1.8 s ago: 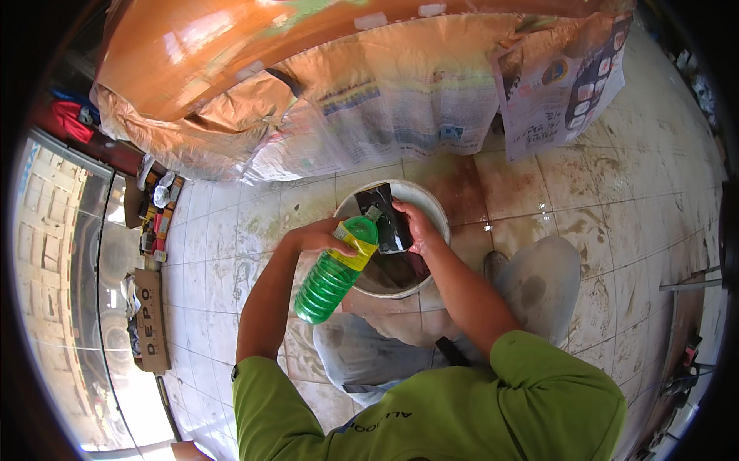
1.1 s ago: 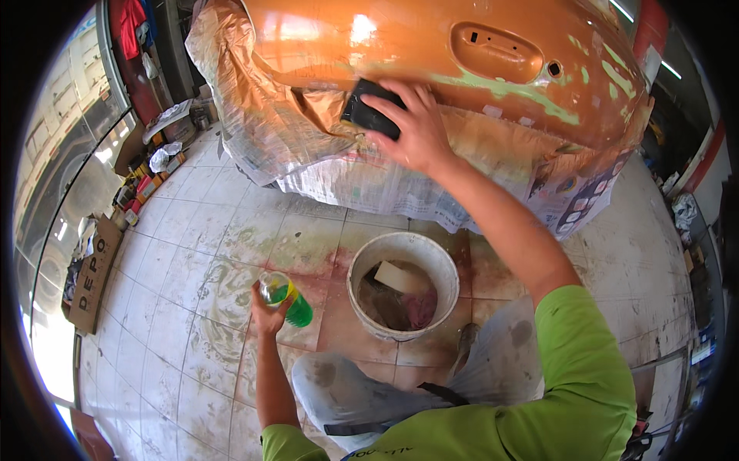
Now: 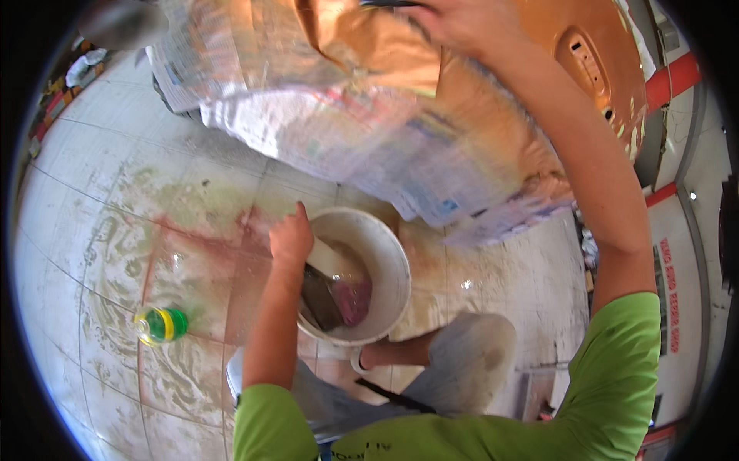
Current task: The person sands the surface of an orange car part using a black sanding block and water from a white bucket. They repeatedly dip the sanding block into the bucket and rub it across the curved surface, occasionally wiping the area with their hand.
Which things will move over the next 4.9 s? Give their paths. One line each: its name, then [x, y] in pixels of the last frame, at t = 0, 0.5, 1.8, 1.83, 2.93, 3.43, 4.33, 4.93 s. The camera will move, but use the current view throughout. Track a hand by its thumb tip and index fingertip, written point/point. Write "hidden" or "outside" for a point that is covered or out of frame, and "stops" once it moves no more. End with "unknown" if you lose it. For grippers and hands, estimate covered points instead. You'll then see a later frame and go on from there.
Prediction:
black sanding block: [387, 3] [499, 66] outside outside outside outside outside outside
left hand: [304, 229]/[295, 212] [288, 249]/[294, 221] [292, 254]/[298, 226] [295, 255]/[301, 227] [292, 250]/[297, 223] [288, 249]/[292, 223] [297, 248]/[297, 223] [297, 246]/[297, 222]
right hand: [433, 22]/outside [486, 75]/[472, 49] outside outside outside outside outside outside

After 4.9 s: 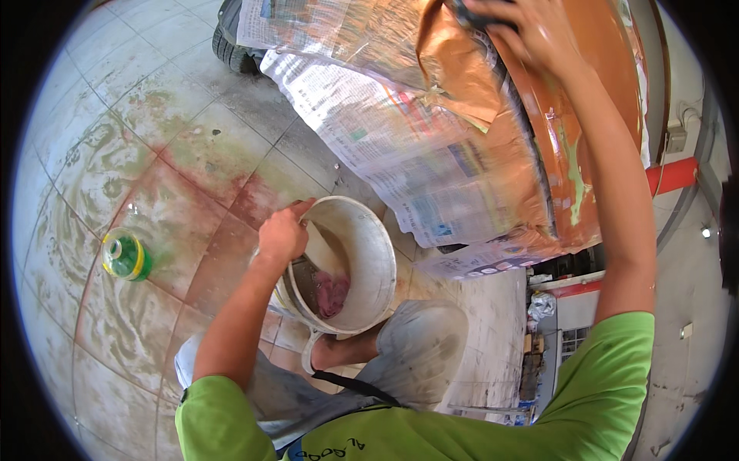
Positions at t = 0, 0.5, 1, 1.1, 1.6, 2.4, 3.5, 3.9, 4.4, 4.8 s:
black sanding block: [479, 14] [486, 11] [514, 73] [496, 45] [487, 7] outside outside outside [458, 13] outside
right hand: [502, 35]/[481, 13] [513, 46]/[486, 24] [518, 75]/[493, 63] [511, 54]/[485, 39] outside outside outside outside [481, 36]/[457, 16] outside

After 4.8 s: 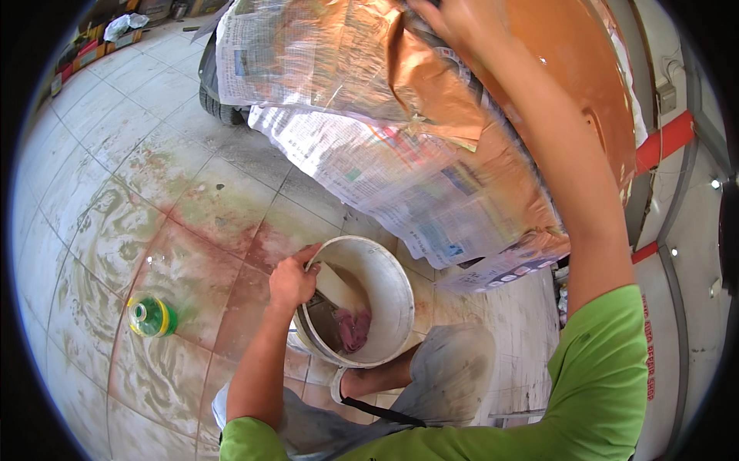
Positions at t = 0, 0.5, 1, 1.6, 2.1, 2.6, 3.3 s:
black sanding block: [425, 3] outside [484, 72] [543, 138] [495, 95] [528, 106] hidden
right hand: [435, 15]/outside [399, 19]/outside [495, 104]/[483, 81] [528, 147]/[524, 128] [499, 106]/[492, 84] [522, 131]/[516, 112] [492, 101]/[487, 75]

